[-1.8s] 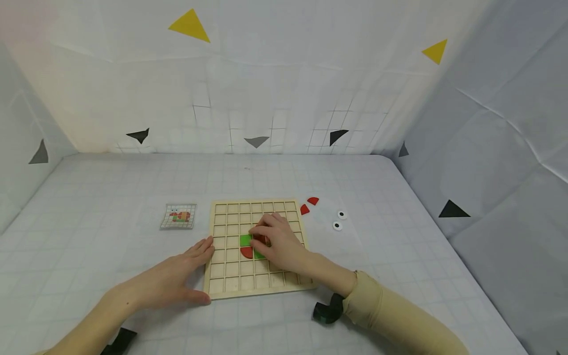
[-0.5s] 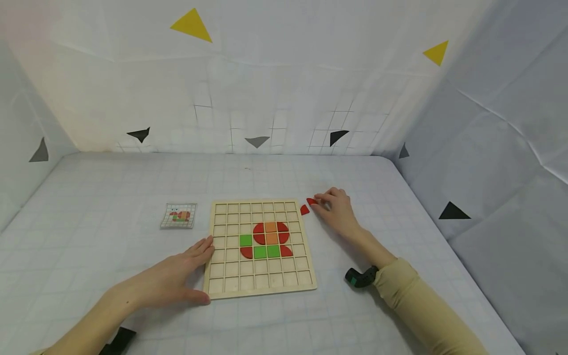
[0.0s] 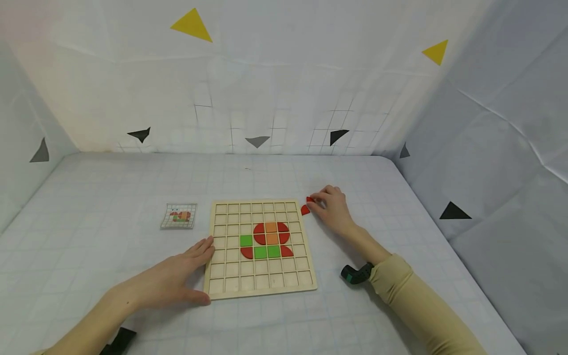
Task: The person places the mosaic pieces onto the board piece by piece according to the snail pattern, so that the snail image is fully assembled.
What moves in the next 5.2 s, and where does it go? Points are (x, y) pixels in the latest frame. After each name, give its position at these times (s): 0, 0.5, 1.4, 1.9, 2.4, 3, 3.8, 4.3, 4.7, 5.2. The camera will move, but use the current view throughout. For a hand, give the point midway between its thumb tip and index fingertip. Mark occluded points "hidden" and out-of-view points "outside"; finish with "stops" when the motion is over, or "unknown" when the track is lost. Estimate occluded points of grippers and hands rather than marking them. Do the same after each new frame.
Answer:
red quarter-circle mosaic piece: (310, 199) (311, 199) (273, 216) (249, 227) stops
red quarter-circle mosaic piece: (304, 210) (304, 210) (304, 210) (304, 210) (304, 210) (304, 210) (304, 209) (306, 210) (303, 209) (281, 222)
right hand: (314, 202) (314, 202) (267, 231) (251, 232) (248, 229) (257, 227) (310, 209) (313, 212) (311, 212) (288, 225)

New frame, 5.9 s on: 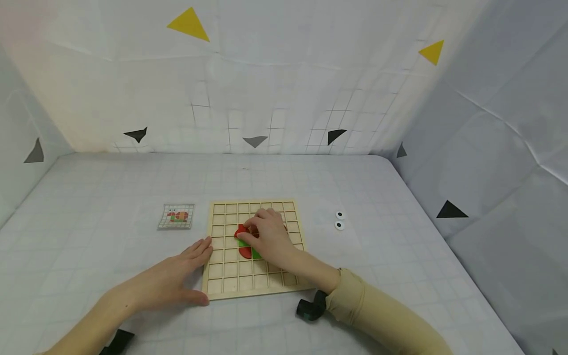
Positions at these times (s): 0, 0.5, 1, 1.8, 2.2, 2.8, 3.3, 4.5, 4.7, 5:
round white eye piece: (339, 226) (339, 226) (339, 226) (339, 226) (339, 226) (328, 222) (325, 218) (252, 222) (247, 218) (244, 213)
right hand: (246, 234) (239, 230) (238, 230) (296, 224) (348, 221) (336, 223) (329, 221) (256, 225) (250, 222) (248, 217)

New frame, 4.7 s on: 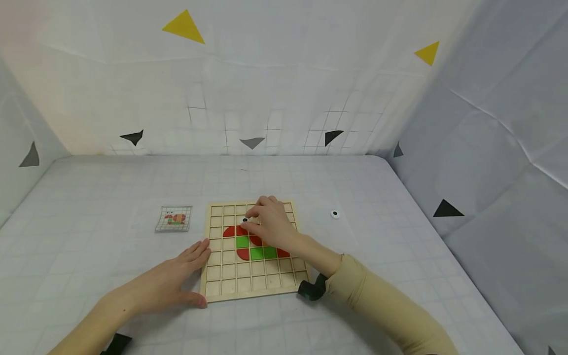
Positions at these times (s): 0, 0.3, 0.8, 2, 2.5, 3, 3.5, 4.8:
round white eye piece: (335, 214) (335, 214) (335, 214) (335, 214) (334, 212) (331, 211) (317, 212) (240, 218)
right hand: (248, 223) (245, 219) (246, 221) (331, 212) (340, 214) (337, 213) (322, 215) (244, 221)

